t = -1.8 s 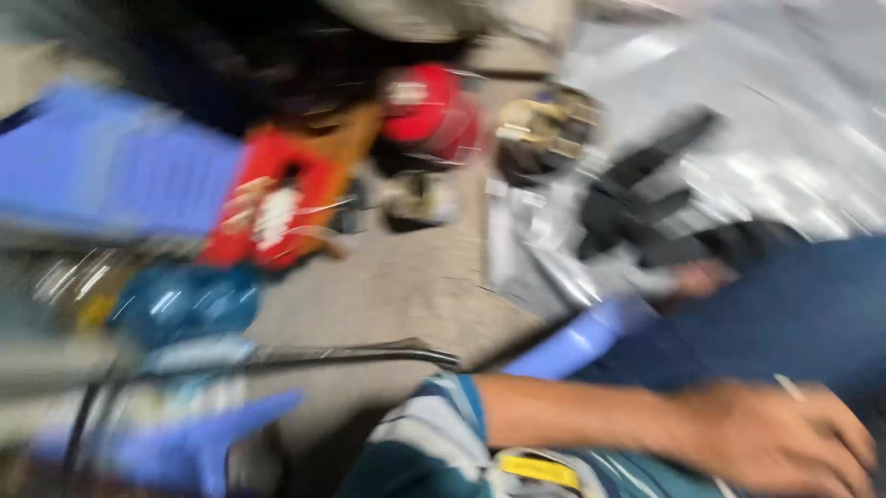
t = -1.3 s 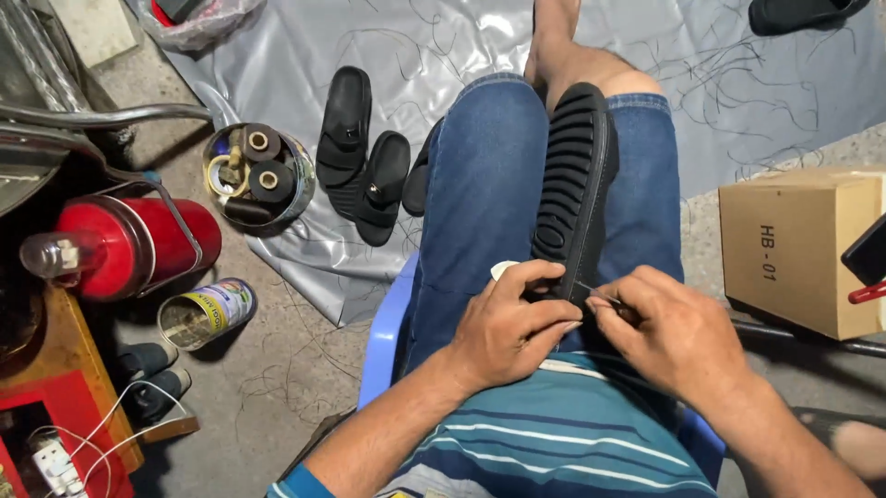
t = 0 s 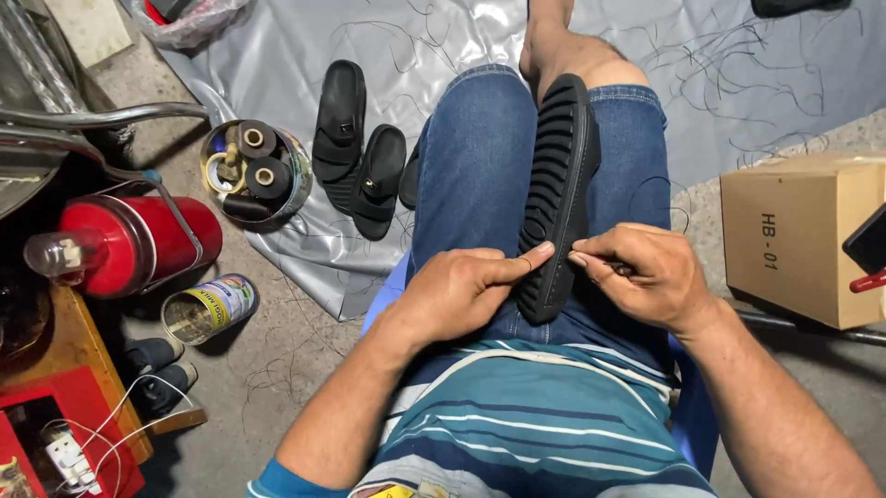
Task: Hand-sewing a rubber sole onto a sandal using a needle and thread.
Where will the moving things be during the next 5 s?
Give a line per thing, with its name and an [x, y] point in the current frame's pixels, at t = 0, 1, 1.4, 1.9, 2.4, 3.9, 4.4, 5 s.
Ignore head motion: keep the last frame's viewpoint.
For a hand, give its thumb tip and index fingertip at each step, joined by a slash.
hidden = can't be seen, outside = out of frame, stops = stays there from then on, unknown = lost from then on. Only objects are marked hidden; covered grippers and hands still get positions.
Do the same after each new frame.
black sandal with ribbed rubber sole: [559, 196] [561, 199] [560, 199] [554, 192] [558, 197] hidden hidden [544, 207]
sewing awl needle: [604, 261] [576, 260] [572, 260] [569, 259] [582, 258] hidden hidden hidden
left hand: [516, 282]/[544, 259] [554, 296]/[546, 261] [552, 295]/[548, 264] [553, 296]/[544, 269] [518, 296]/[521, 282] [583, 268]/[593, 258] [572, 298]/[567, 274] [502, 287]/[517, 250]
right hand: [575, 254]/[571, 248] [628, 279]/[575, 255] [614, 299]/[577, 255] [598, 275]/[572, 255] [595, 280]/[583, 259] unknown

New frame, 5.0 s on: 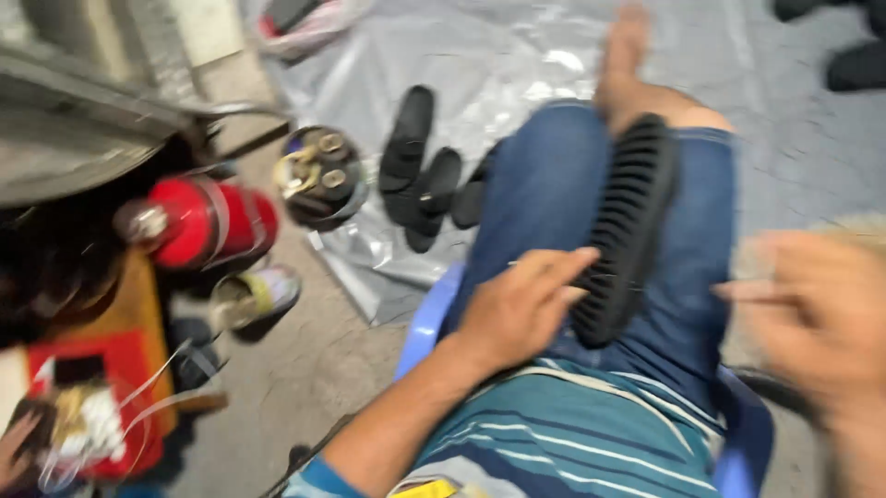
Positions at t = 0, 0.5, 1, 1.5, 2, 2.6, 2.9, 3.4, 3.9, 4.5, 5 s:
black sandal with ribbed rubber sole: [626, 228] [635, 224] [642, 228] [644, 228] [641, 227] [646, 221] [591, 329] [566, 218] [626, 232] [628, 262] [625, 245]
sewing awl needle: hidden [691, 279] [680, 295] [645, 280] [643, 278] [638, 279] [613, 274] [570, 264] [620, 282] [696, 310] [681, 310]
left hand: [575, 298]/[594, 265] [612, 404]/[634, 406] [579, 283]/[605, 269] [621, 311]/[621, 271] [628, 308]/[626, 279] [636, 312]/[639, 293] [571, 320]/[580, 318] [538, 285]/[547, 262] [583, 304]/[641, 257] [623, 290]/[635, 283] [599, 280]/[610, 274]
right hand: [699, 312]/[697, 267] [667, 271]/[661, 263] [669, 301]/[658, 278] [694, 312]/[649, 275] [678, 312]/[645, 273] [668, 305]/[658, 285] [529, 289]/[509, 272] [621, 300]/[589, 271] [662, 331]/[632, 285] [695, 321]/[682, 259] [675, 311]/[661, 308]

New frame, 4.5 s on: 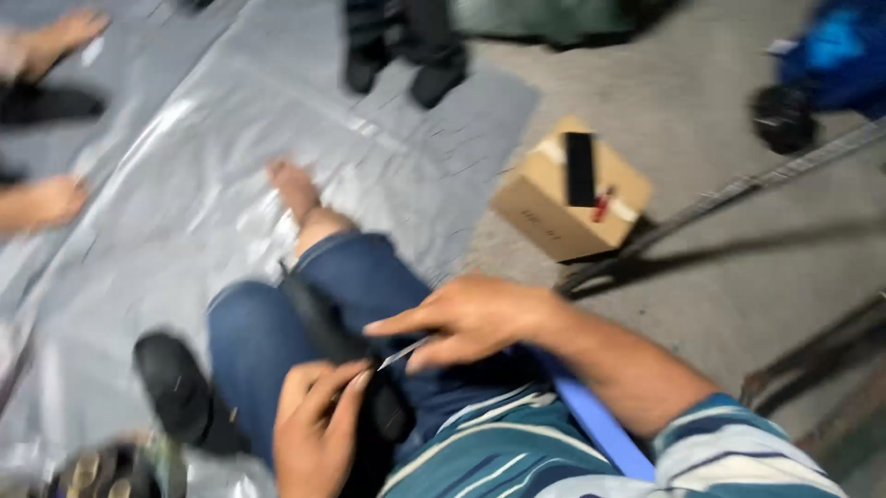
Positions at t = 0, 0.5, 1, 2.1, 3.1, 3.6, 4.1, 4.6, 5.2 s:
black sandal with ribbed rubber sole: [346, 357] [344, 339] [342, 340] [323, 332] [319, 338] [319, 338] [327, 336] [325, 337] [316, 343]
sewing awl needle: [404, 351] [390, 367] [372, 375] [379, 341] [363, 352] [360, 356] [356, 360] [360, 359] hidden
left hand: [361, 378]/[366, 363] [351, 379]/[353, 367] [372, 392]/[368, 385] [339, 464]/[334, 415] [355, 393]/[334, 378] [364, 392]/[341, 383] [362, 407]/[344, 390] [325, 395]/[322, 376] [362, 391]/[340, 338]
right hand: [410, 360]/[365, 329] [379, 379]/[382, 375] [391, 371]/[395, 363] [360, 352]/[353, 346] [406, 343]/[361, 348] [403, 356]/[368, 349] [379, 360]/[360, 355] [393, 364]/[357, 351] [462, 315]/[406, 305]

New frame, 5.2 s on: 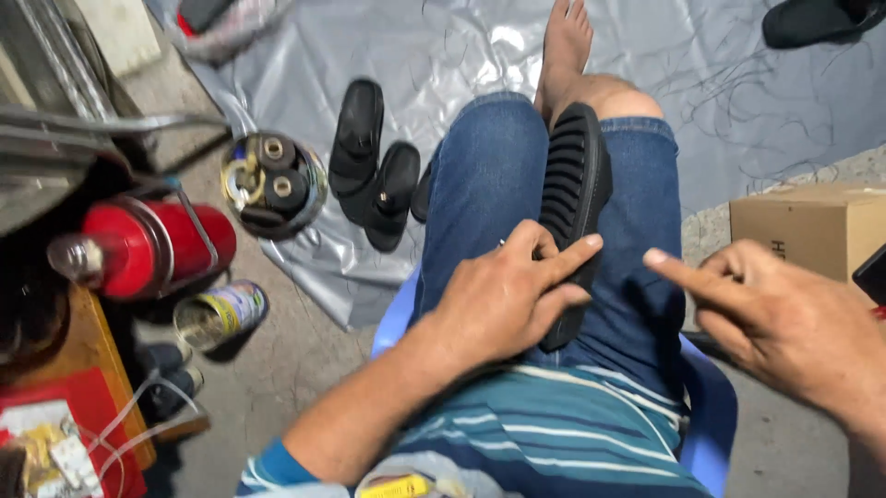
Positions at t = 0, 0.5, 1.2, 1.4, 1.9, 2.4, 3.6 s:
sewing awl needle: hidden hidden hidden [629, 270] [631, 271] [588, 258] [585, 265]
left hand: [578, 297]/[598, 236] [580, 286]/[588, 280] [543, 293]/[557, 254] [537, 304]/[549, 291] [531, 279]/[568, 253] [506, 257]/[506, 228] [568, 300]/[563, 272]
right hand: [705, 309]/[658, 253] [614, 298]/[609, 300] [706, 250]/[715, 217] [611, 277]/[609, 263] [603, 268]/[598, 261] [640, 289]/[594, 257] [615, 276]/[594, 261]

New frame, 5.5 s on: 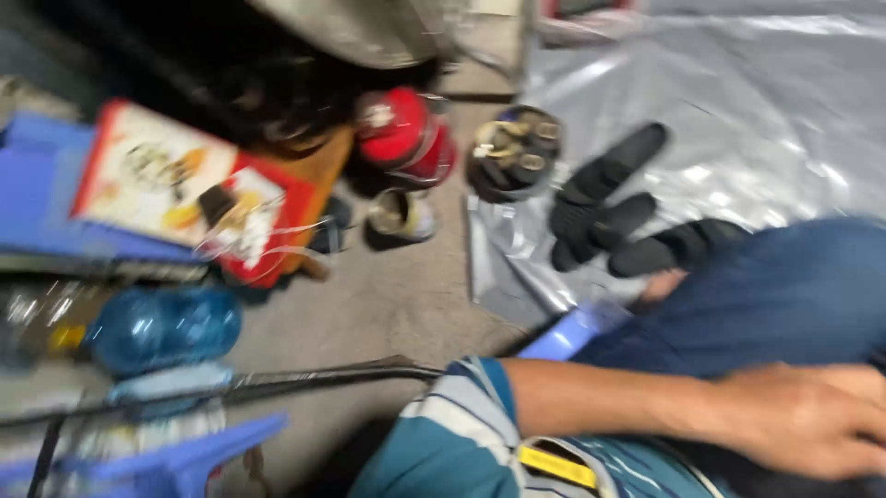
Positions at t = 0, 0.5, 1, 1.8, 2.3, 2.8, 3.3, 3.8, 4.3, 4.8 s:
black sandal with ribbed rubber sole: hidden hidden [858, 388] outside outside outside outside outside [885, 390] outside
sewing awl needle: hidden hidden hidden outside outside outside outside outside outside [885, 428]

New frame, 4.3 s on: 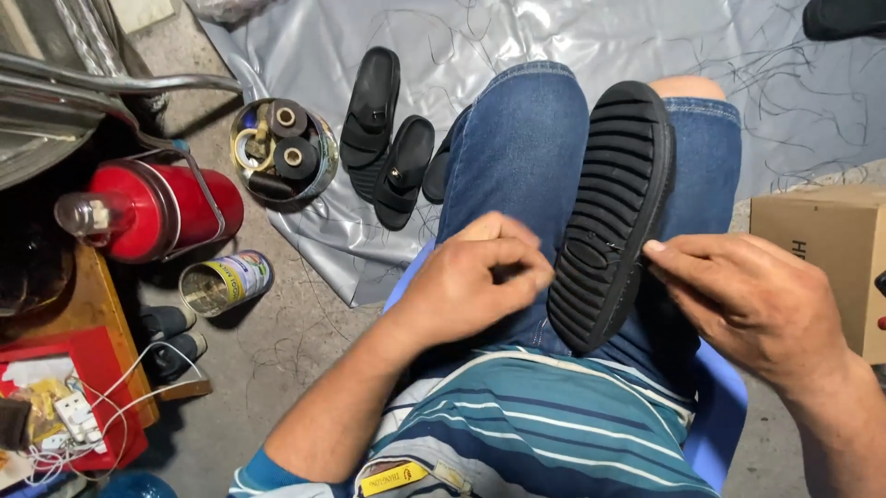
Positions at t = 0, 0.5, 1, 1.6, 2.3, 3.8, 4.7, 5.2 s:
black sandal with ribbed rubber sole: [612, 217] [619, 213] [621, 216] [630, 214] [622, 228] [624, 230] [615, 240] [617, 234]
sewing awl needle: [638, 252] [626, 249] [680, 254] [645, 279] hidden [633, 250] [636, 259] [629, 253]
left hand: [550, 280]/[556, 274] [587, 278]/[629, 235] [644, 286]/[659, 248] [610, 302]/[620, 289] [571, 289]/[593, 244] [611, 284]/[609, 254] [587, 292]/[596, 272] [595, 266]/[607, 248]
right hand: [667, 271]/[649, 249] [658, 280]/[642, 252] [746, 305]/[695, 246] [641, 297]/[640, 275] [882, 240]/outside [681, 284]/[634, 248] [661, 276]/[653, 255] [668, 288]/[645, 254]

